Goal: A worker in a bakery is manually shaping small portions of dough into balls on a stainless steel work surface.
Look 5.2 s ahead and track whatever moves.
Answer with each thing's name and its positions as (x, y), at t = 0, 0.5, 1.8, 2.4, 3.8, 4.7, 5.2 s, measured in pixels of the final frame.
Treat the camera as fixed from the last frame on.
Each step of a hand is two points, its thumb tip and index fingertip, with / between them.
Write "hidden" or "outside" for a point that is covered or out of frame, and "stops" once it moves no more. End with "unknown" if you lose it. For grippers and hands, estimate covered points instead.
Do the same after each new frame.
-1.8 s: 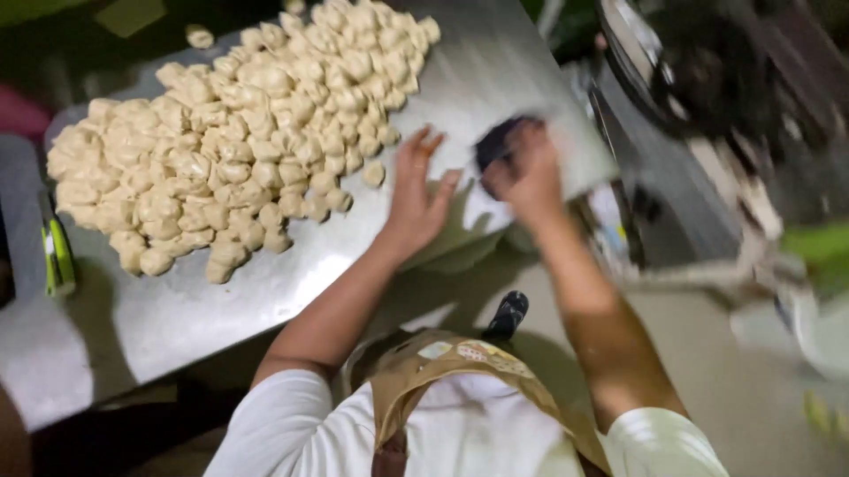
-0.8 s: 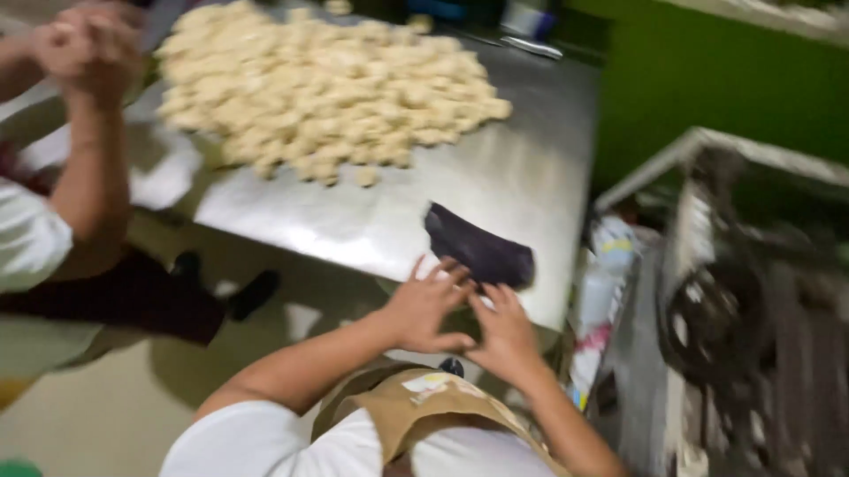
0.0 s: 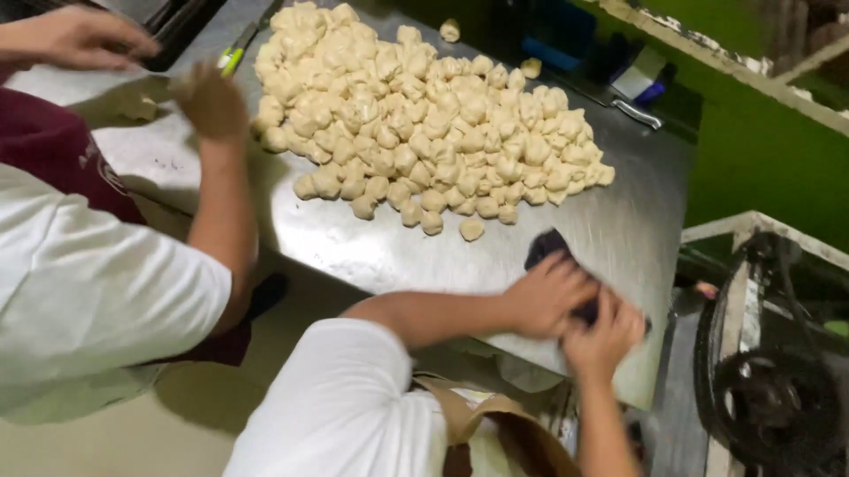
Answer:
dark purple filling log: (584, 285) (581, 276) (560, 340) (649, 237) (628, 251) stops
pale dough piece: hidden hidden hidden hidden (524, 305) (551, 310) (540, 313)
left hand: (587, 331)/(596, 285) (603, 278)/(611, 245) (510, 387)/(532, 335) (644, 202)/(671, 168) (512, 297)/(536, 282) (538, 312)/(547, 282) (531, 308)/(536, 306)
right hand: (569, 320)/(602, 289) (567, 302)/(590, 256) (573, 395)/(619, 368) (633, 265)/(687, 242) (526, 321)/(536, 311) (559, 320)/(555, 318) (550, 316)/(551, 315)

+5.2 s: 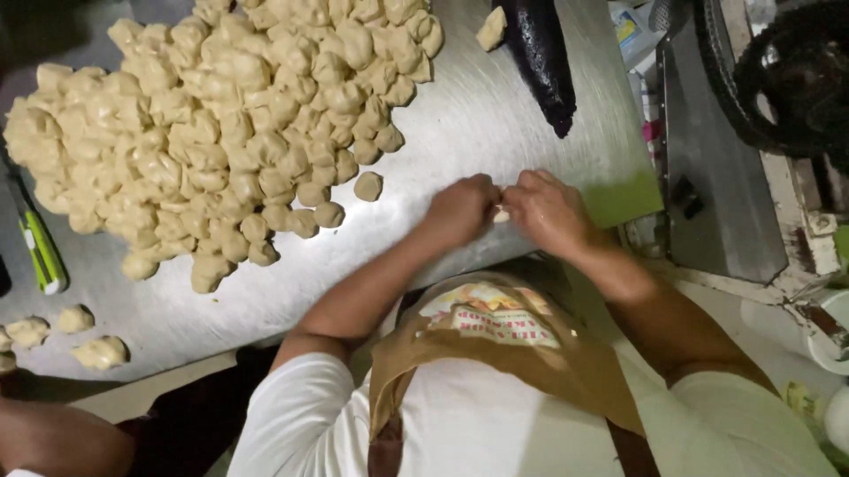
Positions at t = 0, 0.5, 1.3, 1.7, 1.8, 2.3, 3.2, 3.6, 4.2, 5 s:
pale dough piece: (500, 212) outside hidden hidden hidden hidden hidden hidden hidden hidden
pale dough piece: (492, 28) (484, 99) (472, 213) (473, 203) (475, 215) (499, 235) (480, 227) (514, 200) hidden hidden
pale dough piece: hidden hidden hidden hidden hidden hidden hidden outside (434, 100) (496, 212)
small purple filling piece: hidden hidden hidden (473, 206) (472, 213) (493, 233) hidden hidden hidden hidden
left hand: (490, 211)/(495, 203) (492, 90)/(483, 68) (500, 285)/(488, 233) (451, 205)/(462, 164) (460, 222)/(465, 187) (479, 229)/(484, 214) (475, 223)/(478, 219) (408, 31)/(400, 3) (471, 166)/(476, 170) (482, 225)/(489, 186)
right hand: (509, 210)/(510, 207) outside (545, 134)/(555, 129) (482, 212)/(481, 197) (477, 218)/(480, 198) (506, 250)/(485, 217) (490, 220)/(491, 220) (531, 198)/(530, 181) (516, 133)/(558, 99) (486, 225)/(500, 201)

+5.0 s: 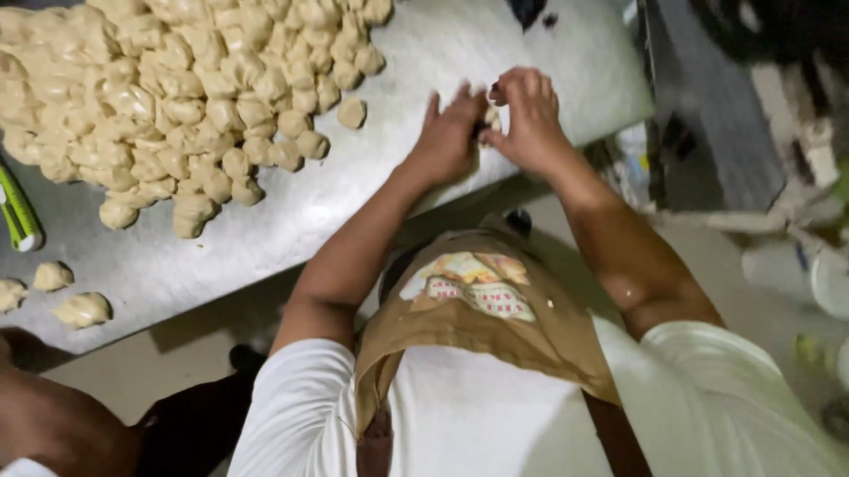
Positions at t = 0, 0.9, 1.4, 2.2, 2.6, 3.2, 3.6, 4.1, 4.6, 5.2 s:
dark purple filling log: (527, 11) (527, 11) (527, 11) (527, 11) (527, 11) (527, 11) (527, 11) (527, 11) (527, 11) outside
pale dough piece: (490, 119) (486, 126) (493, 125) hidden hidden hidden outside stops
pale dough piece: hidden hidden hidden (353, 15) (446, 119) (446, 129) (460, 147) (474, 144) (463, 139) outside
small purple filling piece: hidden hidden hidden hidden hidden (446, 126) (466, 145) hidden hidden hidden
left hand: (475, 135)/(480, 90) (489, 147)/(473, 88) (484, 95)/(487, 98) outside (484, 174)/(465, 124) (415, 122)/(421, 85) (470, 160)/(451, 134) (465, 139)/(466, 109) (457, 142)/(456, 139) outside
right hand: (480, 133)/(492, 100) (511, 109)/(512, 105) (499, 121)/(492, 86) (497, 14)/outside (532, 2)/outside (449, 134)/(441, 118) (472, 156)/(457, 133) (502, 146)/(477, 141) (467, 132)/(464, 126) outside

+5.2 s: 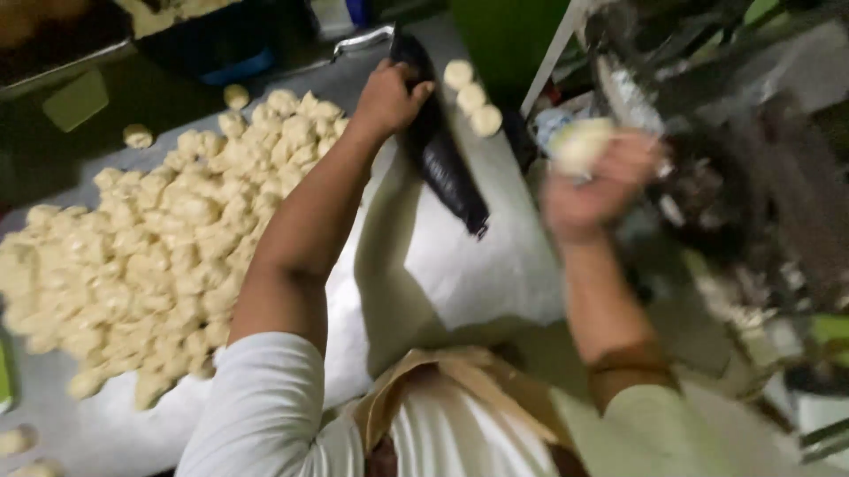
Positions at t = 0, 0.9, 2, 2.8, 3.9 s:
dark purple filling log: (436, 139) (409, 238) (429, 305) (403, 154) (404, 169)
pale dough piece: (581, 146) (475, 134) stops
left hand: (432, 85)/(418, 77) (403, 283)/(398, 240) (444, 357)/(409, 308) unknown
right hand: (584, 148)/(590, 165) (430, 291)/(432, 234) (483, 330)/(468, 275) (412, 231)/(437, 185) (411, 337)/(398, 322)

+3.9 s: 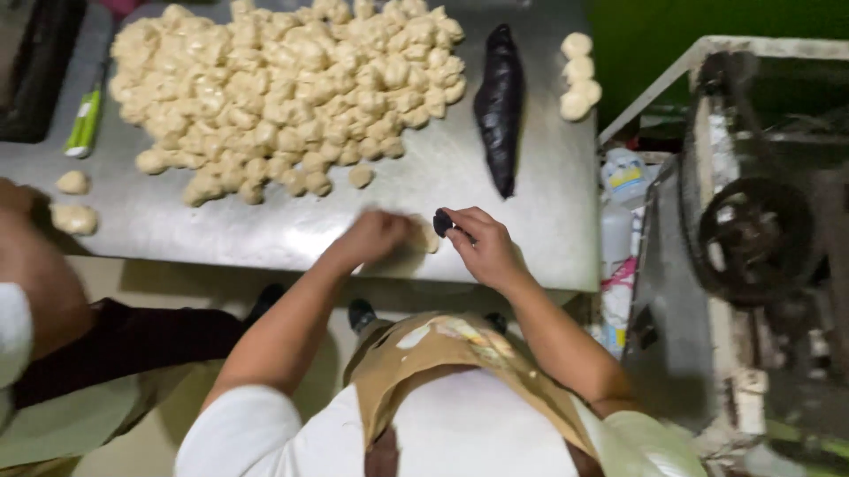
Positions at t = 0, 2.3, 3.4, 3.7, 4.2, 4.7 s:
pale dough piece: (424, 236) (562, 121) stops
pale dough piece: hidden (432, 29) (407, 239) (394, 256) (441, 246) (433, 229)
left hand: (418, 241)/(420, 217) (429, 28)/(432, 21) (392, 240)/(410, 208) (386, 256)/(394, 242) (434, 237)/(448, 219) (424, 234)/(428, 229)
right hand: (449, 233)/(443, 216) (502, 167)/(534, 144) (405, 240)/(408, 225) (397, 260)/(397, 238) (452, 255)/(447, 243) (438, 229)/(437, 225)

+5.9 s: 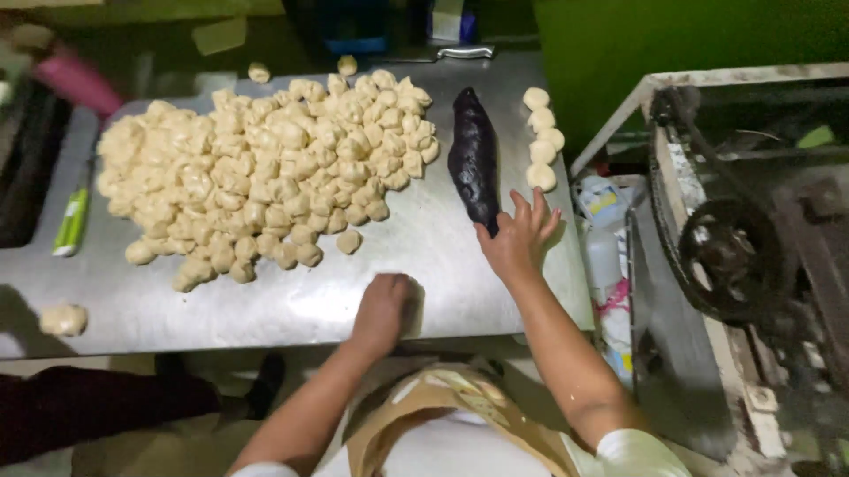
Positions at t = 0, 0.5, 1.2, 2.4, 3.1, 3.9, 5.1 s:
pale dough piece: (380, 198) (405, 289) (429, 308) (453, 295) (557, 180) stops
pale dough piece: hidden hidden hidden hidden (375, 104) (410, 296) (443, 278)
left hand: (410, 302)/(409, 282) (378, 285)/(381, 263) (421, 309)/(426, 300) (404, 185)/(404, 176) (386, 115)/(377, 108) (392, 303)/(403, 265) (439, 293)/(430, 266)
right hand: (479, 226)/(497, 223) (433, 287)/(440, 280) (425, 323)/(423, 300) (468, 288)/(462, 277) (476, 220)/(496, 188) (416, 305)/(412, 290) (445, 272)/(453, 260)

